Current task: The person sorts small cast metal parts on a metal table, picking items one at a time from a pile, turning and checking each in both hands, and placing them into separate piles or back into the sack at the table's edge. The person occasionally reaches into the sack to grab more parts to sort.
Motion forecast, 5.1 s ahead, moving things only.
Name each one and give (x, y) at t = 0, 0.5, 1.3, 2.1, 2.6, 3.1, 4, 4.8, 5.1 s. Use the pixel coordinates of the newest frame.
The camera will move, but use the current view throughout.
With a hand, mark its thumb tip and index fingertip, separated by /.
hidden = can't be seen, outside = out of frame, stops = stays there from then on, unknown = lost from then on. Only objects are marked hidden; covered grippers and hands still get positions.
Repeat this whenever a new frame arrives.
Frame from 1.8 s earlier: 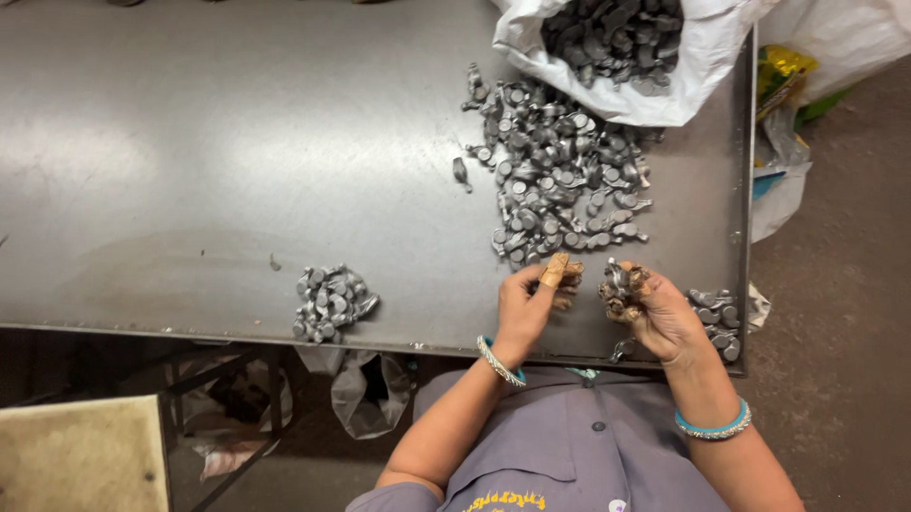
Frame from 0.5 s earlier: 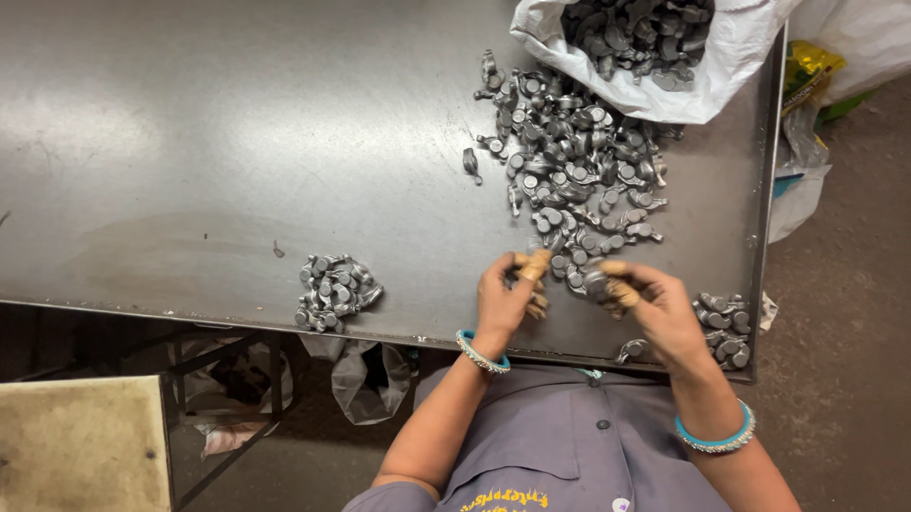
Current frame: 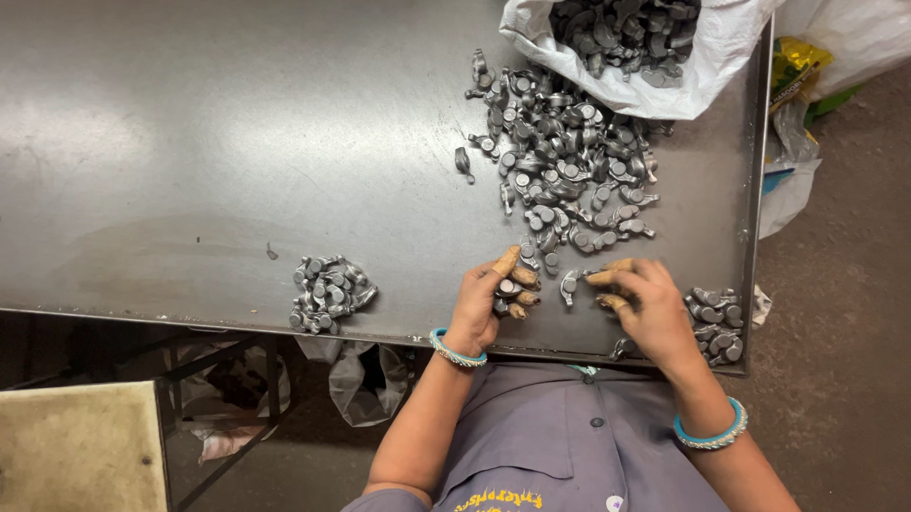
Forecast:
small cast metal rocker arm: (508, 290) hidden hidden (392, 308) stops
handful of cast metal parts: hidden hidden hidden hidden (511, 272) (563, 299) (537, 298) stops
left hand: (510, 254)/(526, 274) (557, 295)/(561, 285) (381, 323)/(381, 320) (554, 270)/(567, 271) (535, 272)/(525, 252) (557, 262)/(587, 277) (532, 266)/(551, 272) (521, 264)/(543, 274) (530, 268)/(552, 265)
right hand: (604, 301)/(594, 274) (621, 290)/(631, 257) (564, 291)/(579, 265) (588, 265)/(590, 234) (643, 258)/(632, 239) (614, 268)/(609, 246) (638, 279)/(638, 261) (606, 288)/(606, 266) (605, 291)/(616, 267)

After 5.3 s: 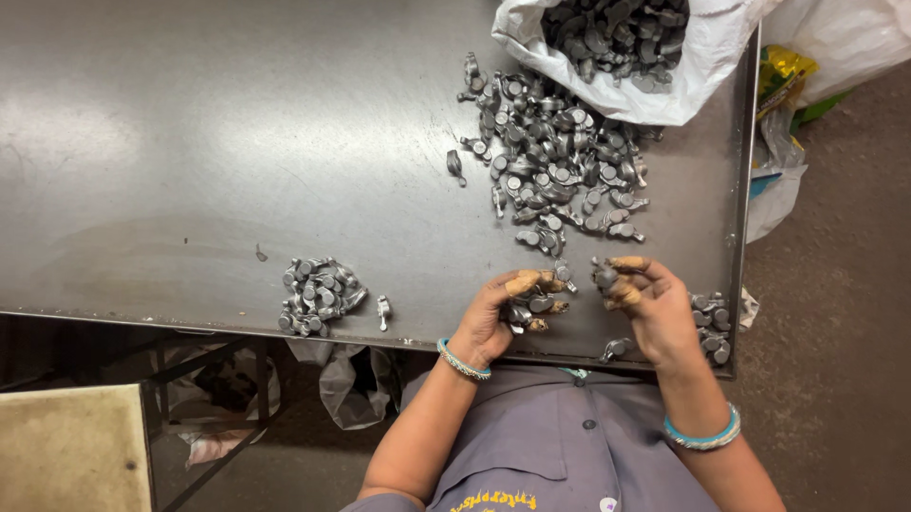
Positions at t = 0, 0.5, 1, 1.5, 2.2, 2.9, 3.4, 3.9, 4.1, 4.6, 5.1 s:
handful of cast metal parts: (527, 306) (544, 309) (503, 297) (558, 217) hidden hidden hidden hidden hidden hidden hidden
handful of cast metal parts: hidden hidden hidden hidden hidden hidden (526, 296) (557, 306) (534, 308) (546, 290) (512, 278)
small cast metal rocker arm: (605, 277) (579, 282) hidden hidden hidden hidden hidden hidden hidden hidden hidden
left hand: (527, 279)/(547, 275) (532, 264)/(569, 279) (500, 261)/(518, 267) (563, 165)/(580, 183) (526, 255)/(523, 198) (568, 278)/(564, 271) (528, 259)/(546, 282) (556, 262)/(582, 284) (544, 266)/(565, 286) (539, 255)/(572, 259) (530, 257)/(534, 229)
right hand: (618, 282)/(617, 264) (593, 281)/(586, 269) (585, 267)/(587, 253) (642, 201)/(622, 201) (578, 261)/(589, 241) (612, 286)/(597, 275) (619, 261)/(630, 238) (607, 264)/(610, 241) (614, 242)/(621, 218) (605, 268)/(597, 245) (609, 257)/(605, 235)

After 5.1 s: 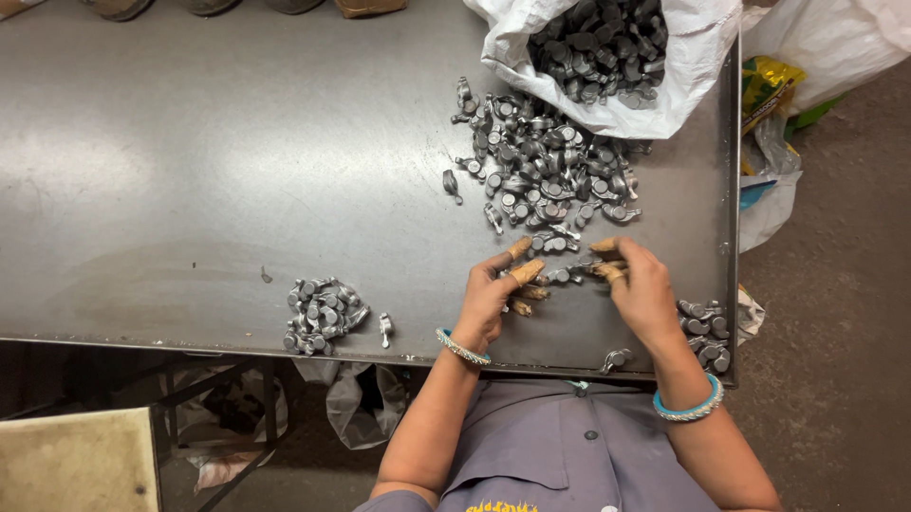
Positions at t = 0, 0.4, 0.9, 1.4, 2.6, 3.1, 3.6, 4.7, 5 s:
handful of cast metal parts: (512, 292) (525, 297) (496, 285) (546, 298) hidden hidden hidden hidden hidden
left hand: (530, 270)/(533, 242) (546, 271)/(559, 266) (488, 247)/(513, 249) (528, 261)/(558, 273) (583, 124)/(568, 84) (498, 235)/(488, 173) (543, 284)/(527, 243) (521, 280)/(511, 260) (527, 284)/(523, 267)
right hand: (608, 268)/(603, 247) (615, 279)/(605, 266) (560, 282)/(562, 261) (586, 265)/(577, 251) (610, 258)/(612, 248) (574, 247)/(588, 222) (609, 283)/(607, 255) (567, 276)/(573, 248) (611, 282)/(600, 270)

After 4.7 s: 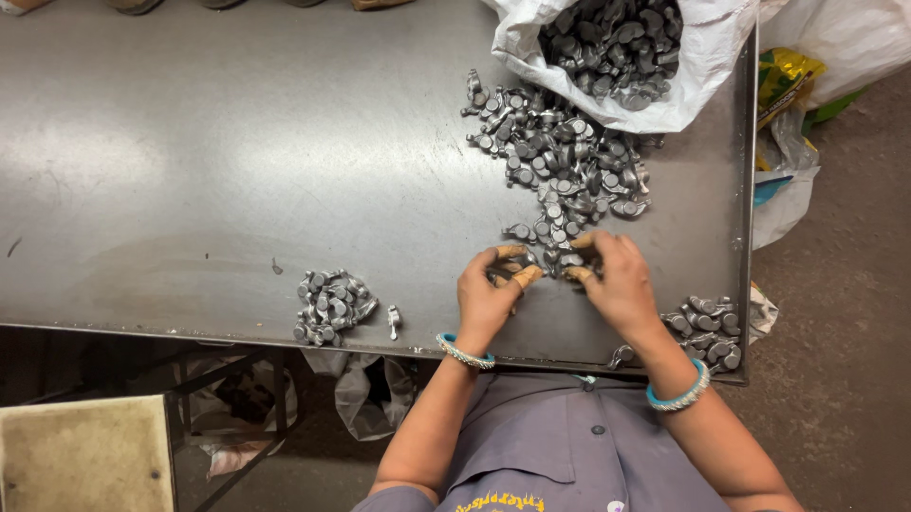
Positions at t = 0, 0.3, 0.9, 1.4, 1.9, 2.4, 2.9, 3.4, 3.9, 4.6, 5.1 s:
handful of cast metal parts: hidden hidden (494, 267) (518, 271) (525, 290) (536, 299) (547, 308) (530, 280) (541, 297) (513, 290) (529, 300)
small cast metal rocker arm: hidden hidden (561, 269) (615, 284) hidden hidden hidden hidden hidden hidden hidden
left hand: (530, 275)/(519, 255) (536, 279)/(531, 262) (518, 250)/(519, 236) (531, 259)/(528, 243) (522, 255)/(538, 263) (555, 291)/(549, 259) (543, 262)/(572, 284) (539, 255)/(537, 227) (546, 260)/(563, 261) (509, 248)/(539, 257) (528, 261)/(555, 269)
right hand: (576, 272)/(582, 243) (620, 277)/(610, 265) (581, 280)/(566, 251) (624, 293)/(634, 262) (561, 276)/(565, 250) (620, 291)/(624, 262) (599, 285)/(588, 263) (586, 282)/(598, 257) (596, 292)/(585, 271) (607, 292)/(602, 263) (607, 282)/(592, 267)

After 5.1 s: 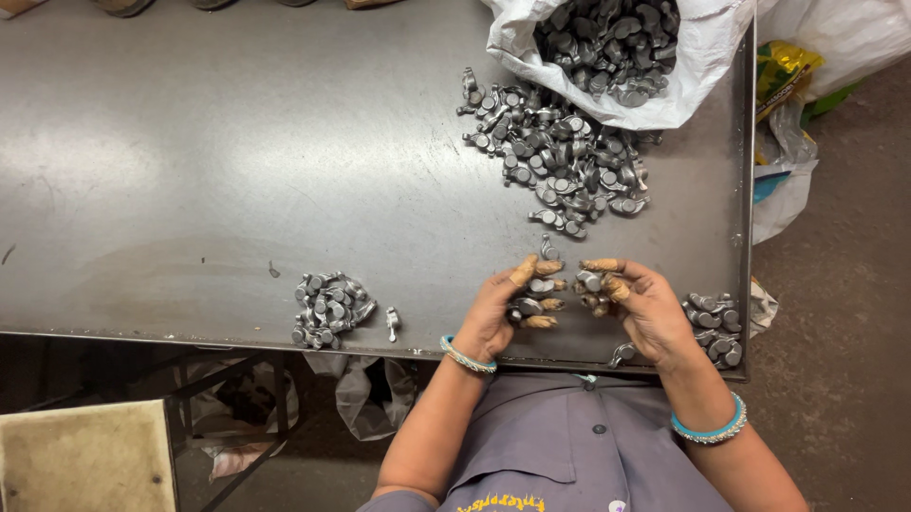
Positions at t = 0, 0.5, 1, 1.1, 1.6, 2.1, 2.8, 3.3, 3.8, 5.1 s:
handful of cast metal parts: (528, 299) (512, 289) (516, 293) (524, 293) (556, 243) hidden hidden hidden hidden hidden
handful of cast metal parts: hidden hidden hidden hidden hidden hidden hidden (513, 258) (545, 258) (545, 257)
small cast metal rocker arm: (547, 250) (552, 252) (578, 268) (580, 269) (591, 230) hidden hidden hidden hidden hidden
small cast metal rocker arm: hidden hidden hidden hidden hidden hidden hidden (563, 252) (614, 279) (613, 282)
left hand: (526, 260)/(554, 267) (502, 251)/(530, 256) (513, 263)/(536, 258) (522, 268)/(544, 260) (563, 205)/(575, 206) (594, 157)/(587, 128) (550, 273)/(549, 250) (545, 252)/(530, 214) (566, 264)/(556, 230) (548, 266)/(543, 243)
right hand: (606, 280)/(592, 264) (559, 270)/(559, 238) (592, 269)/(579, 256) (595, 270)/(583, 259) (595, 242)/(598, 221) (590, 222)/(573, 200) (604, 288)/(590, 265) (578, 264)/(572, 234) (628, 276)/(609, 267) (630, 279)/(604, 269)

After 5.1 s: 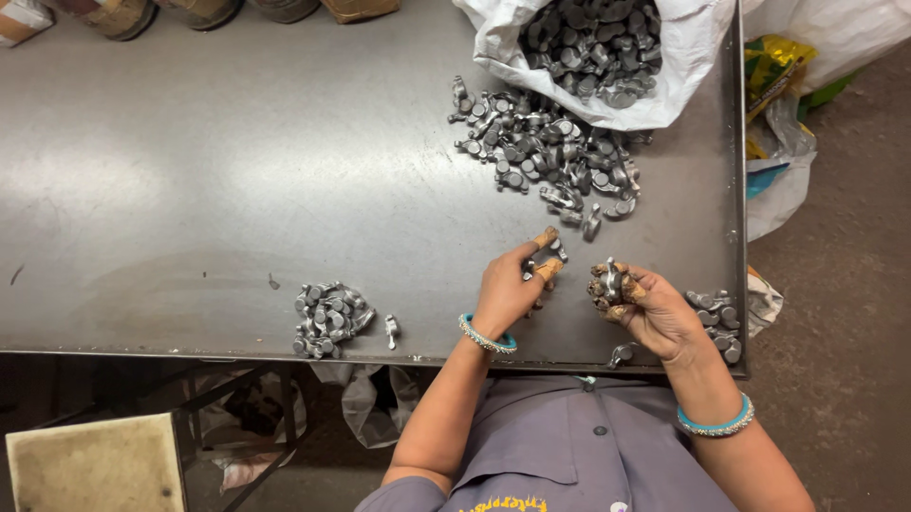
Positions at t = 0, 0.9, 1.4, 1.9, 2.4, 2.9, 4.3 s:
handful of cast metal parts: (544, 259) (539, 281) (492, 280) (533, 291) (533, 300) (521, 299) (561, 182)
small cast metal rocker arm: (612, 282) (583, 295) hidden hidden hidden hidden hidden
left hand: (546, 268)/(542, 245) (562, 285)/(563, 279) (480, 254)/(488, 250) (562, 297)/(560, 281) (530, 262)/(555, 270) (518, 260)/(543, 267) (529, 139)/(551, 131)
right hand: (629, 279)/(603, 269) (602, 288)/(584, 285) (548, 269)/(548, 250) (604, 273)/(602, 256) (573, 274)/(572, 253) (590, 253)/(601, 232) (625, 176)/(614, 163)

